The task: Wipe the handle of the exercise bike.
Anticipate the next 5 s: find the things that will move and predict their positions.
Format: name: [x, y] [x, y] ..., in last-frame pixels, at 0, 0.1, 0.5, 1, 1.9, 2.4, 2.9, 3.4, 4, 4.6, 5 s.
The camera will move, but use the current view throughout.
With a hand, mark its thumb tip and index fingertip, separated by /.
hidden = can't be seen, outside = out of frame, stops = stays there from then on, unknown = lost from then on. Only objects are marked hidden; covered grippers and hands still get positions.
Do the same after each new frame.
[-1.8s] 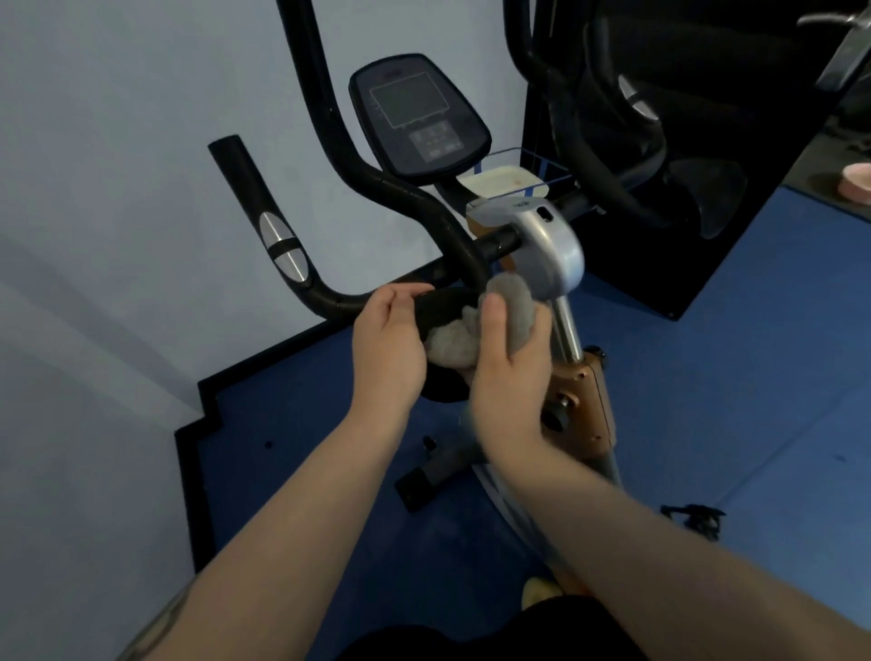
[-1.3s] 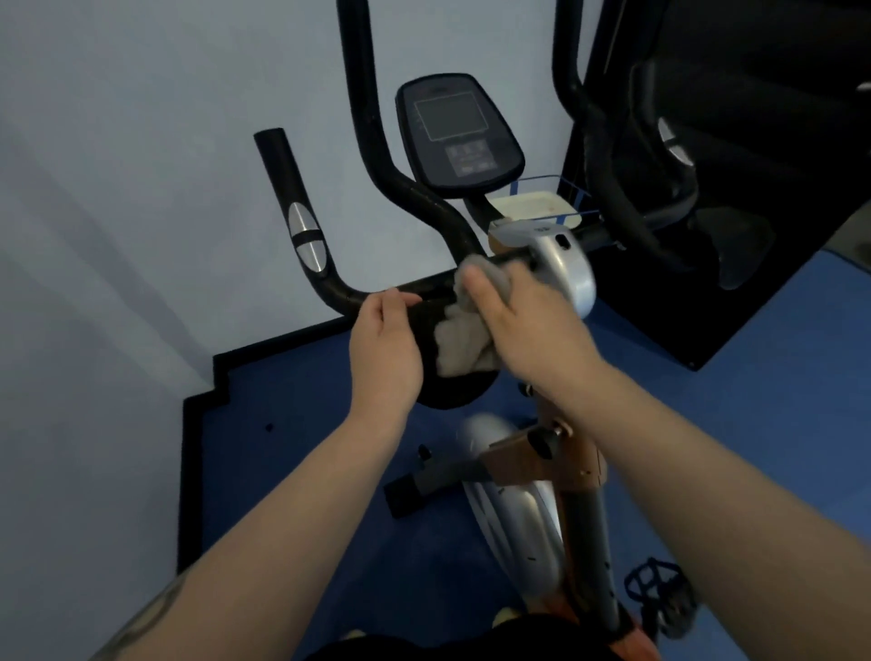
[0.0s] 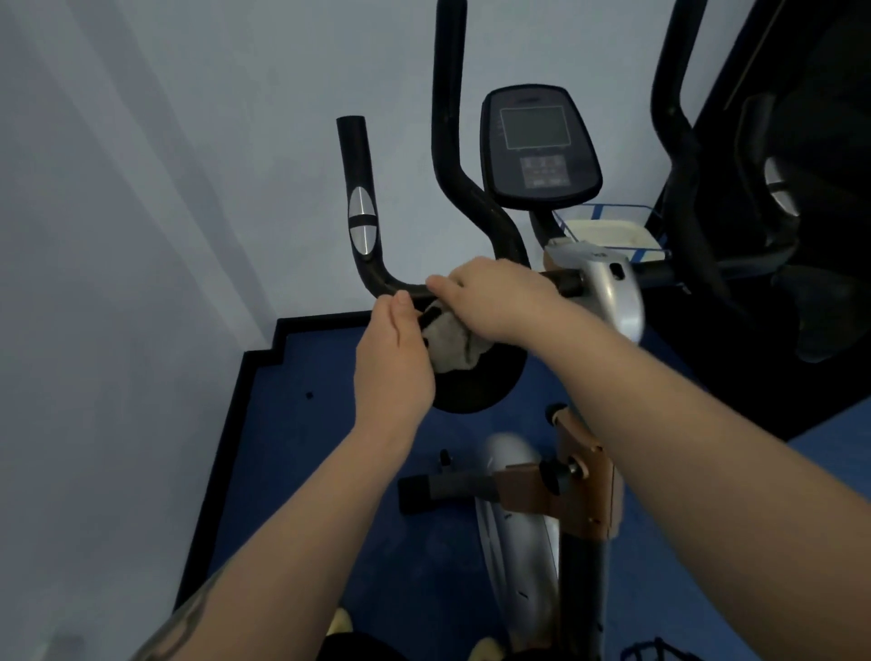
gray cleaning cloth: [456, 338] [466, 345] [486, 353] [492, 344] [494, 305] [491, 327] [495, 339] [476, 387] [486, 345] [442, 339] [498, 323]
left hand: [396, 290]/[425, 322] [399, 290]/[427, 324] [415, 296]/[445, 311] [434, 302]/[465, 316] [455, 284]/[477, 299] [446, 277]/[469, 296] [432, 288]/[464, 292] [424, 309]/[458, 297] [427, 314]/[461, 299] [400, 289]/[455, 302] [432, 280]/[458, 295]
right hand: [428, 275]/[453, 308] [458, 279]/[479, 313] [505, 311]/[502, 331] [508, 323]/[527, 323] [486, 296]/[498, 268] [486, 299]/[492, 339] [503, 309]/[512, 338] [474, 373]/[504, 371] [473, 348]/[518, 343] [427, 349]/[436, 336] [500, 294]/[510, 324]

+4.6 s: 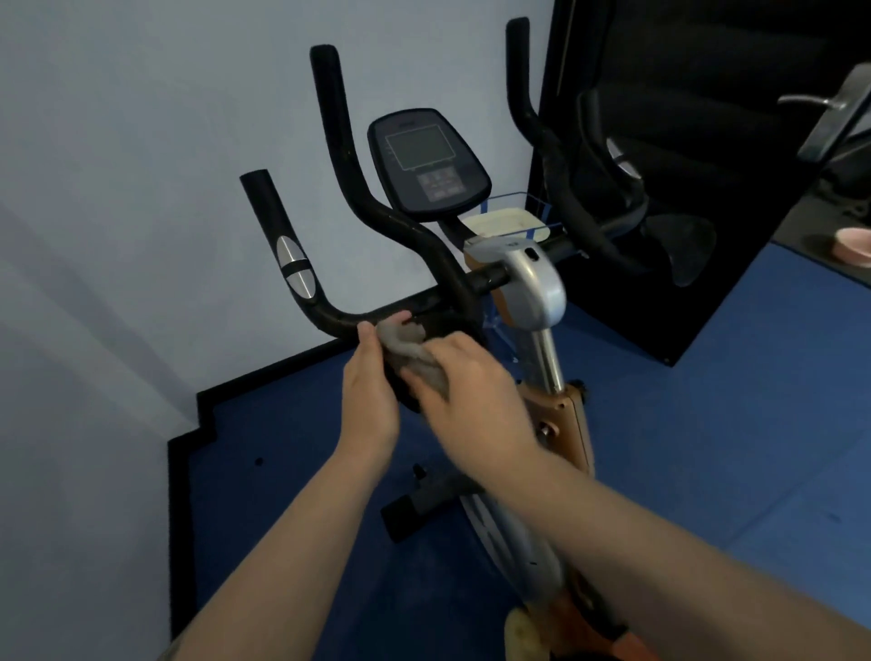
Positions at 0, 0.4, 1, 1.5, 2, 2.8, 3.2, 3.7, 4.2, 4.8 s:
gray cleaning cloth: [414, 354] [456, 327] [418, 327] [423, 332] [469, 342] [477, 314] [403, 341] [404, 351] [483, 334] [474, 305]
left hand: [361, 321]/[412, 319] [385, 305]/[411, 312] [352, 324]/[384, 323] [367, 321]/[399, 326] [378, 326]/[407, 321] [372, 323]/[408, 322] [360, 316]/[404, 317] [378, 318]/[413, 330] [412, 307]/[429, 311] [422, 297]/[425, 318]
right hand: [405, 367]/[407, 354] [453, 301]/[464, 324] [397, 306]/[397, 316] [419, 300]/[420, 302] [476, 330]/[453, 333] [468, 307]/[495, 290] [403, 327]/[402, 314] [393, 356]/[382, 351] [469, 302]/[464, 318] [477, 332]/[454, 320]

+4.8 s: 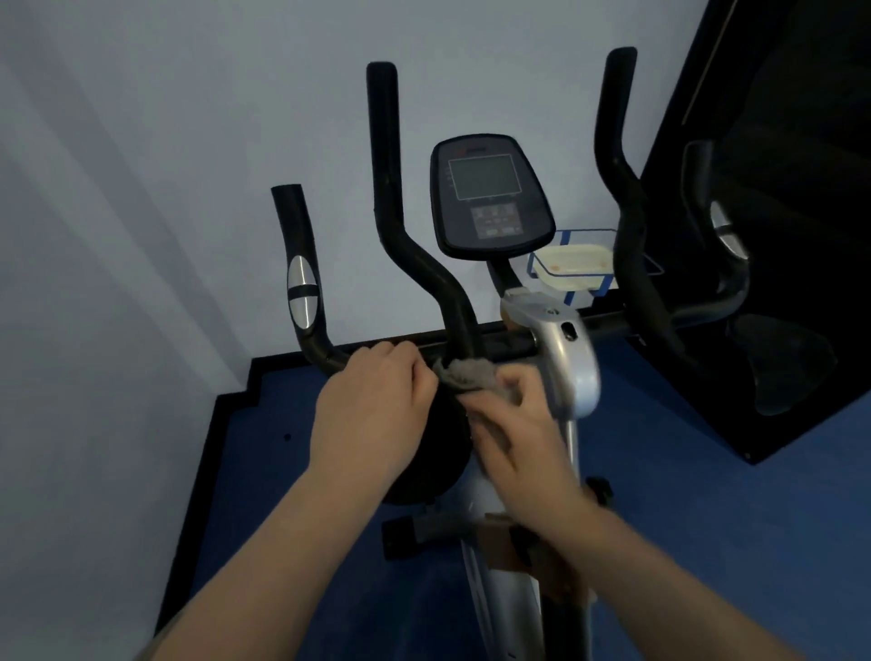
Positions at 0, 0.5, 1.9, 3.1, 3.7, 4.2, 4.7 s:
gray cleaning cloth: [475, 382] [467, 320] [539, 311] [555, 329] [447, 310] [436, 336] [435, 292]
left hand: [417, 358]/[416, 381] [434, 341]/[432, 370] [421, 354]/[430, 366] [421, 363]/[430, 371] [392, 348]/[398, 344] [387, 352]/[403, 353] [361, 366]/[374, 345]
right hand: [470, 415]/[446, 393] [467, 349]/[452, 316] [543, 318]/[553, 279] [574, 337]/[569, 327] [445, 334]/[439, 274] [451, 348]/[430, 302] [434, 299]/[427, 249]

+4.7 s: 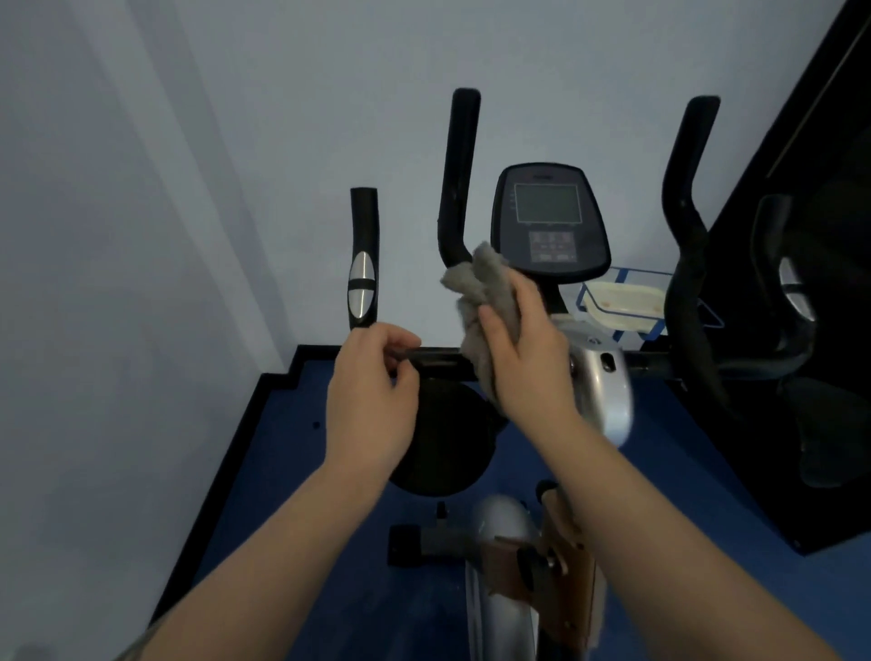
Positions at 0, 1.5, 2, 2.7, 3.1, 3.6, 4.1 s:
gray cleaning cloth: [483, 303] [378, 358] [363, 313] [388, 349] [394, 363] [497, 278] [471, 287]
left hand: [403, 360]/[419, 343] [324, 303]/[349, 277] [323, 278]/[344, 263] [314, 306]/[335, 292] [357, 318]/[378, 302] [422, 298]/[441, 298] [420, 303]/[435, 301]
right hand: [481, 309]/[482, 262] [354, 325]/[380, 328] [347, 267]/[388, 252] [361, 331]/[380, 309] [370, 359]/[390, 351] [483, 272]/[489, 225] [458, 265]/[479, 253]

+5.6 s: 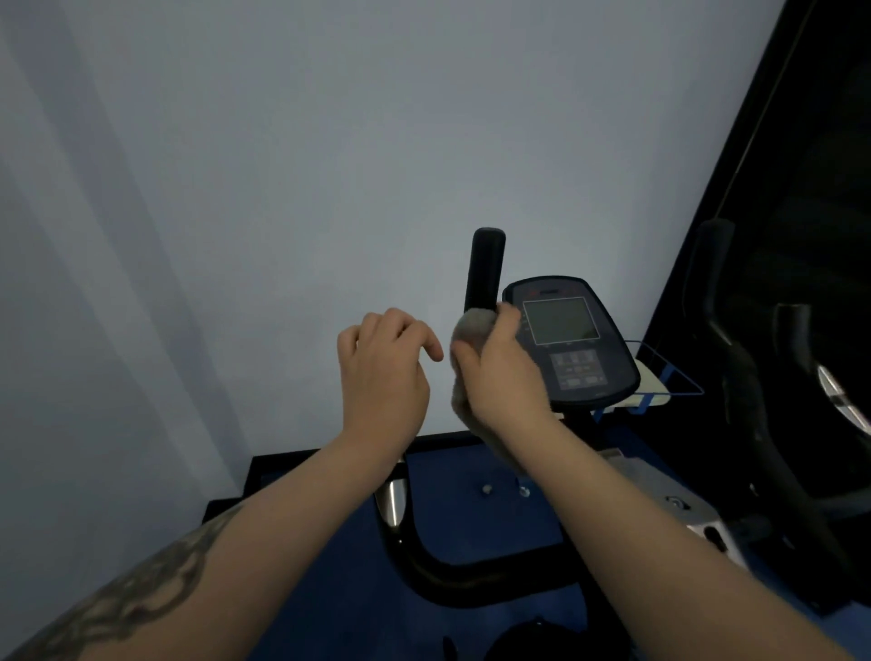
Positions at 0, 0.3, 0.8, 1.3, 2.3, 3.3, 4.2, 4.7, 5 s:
gray cleaning cloth: [474, 361] [476, 361] [490, 376] [481, 317] [480, 363] [497, 318] [480, 291] [484, 320] [480, 368]
left hand: [385, 375]/[429, 358] [387, 373]/[431, 361] [386, 371]/[430, 360] [386, 374]/[430, 362] [388, 370]/[428, 362] [390, 435]/[434, 422] [394, 434]/[436, 422] [393, 435]/[435, 421] [414, 421]/[442, 407]
right hand: [455, 336]/[489, 304] [451, 315]/[492, 285] [485, 298]/[499, 298] [470, 263]/[500, 229] [451, 325]/[494, 305] [481, 247]/[497, 233] [455, 215]/[461, 229] [457, 296]/[488, 285] [461, 355]/[487, 346]

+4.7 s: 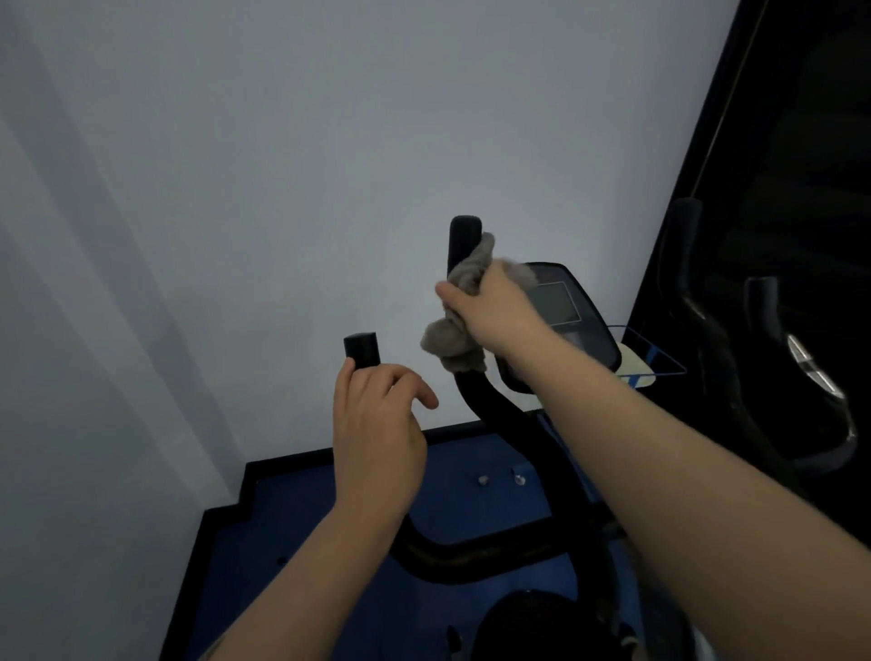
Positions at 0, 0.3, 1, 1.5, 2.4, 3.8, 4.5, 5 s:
gray cleaning cloth: [465, 307] [464, 354] [477, 384] [448, 387] [513, 343] [493, 392] [537, 444] [531, 531]
left hand: [382, 424]/[423, 407] [402, 409]/[428, 393] [397, 333]/[440, 333] [380, 314]/[364, 355] [439, 373]/[456, 354] [400, 397]/[424, 391] [482, 524]/[517, 519] [452, 574]/[485, 577]
right hand: [438, 284]/[468, 273] [445, 342]/[470, 333] [462, 412]/[463, 335] [463, 351]/[474, 365] [538, 269]/[517, 283] [502, 389]/[504, 389] [550, 470]/[516, 426] [572, 554]/[518, 509]

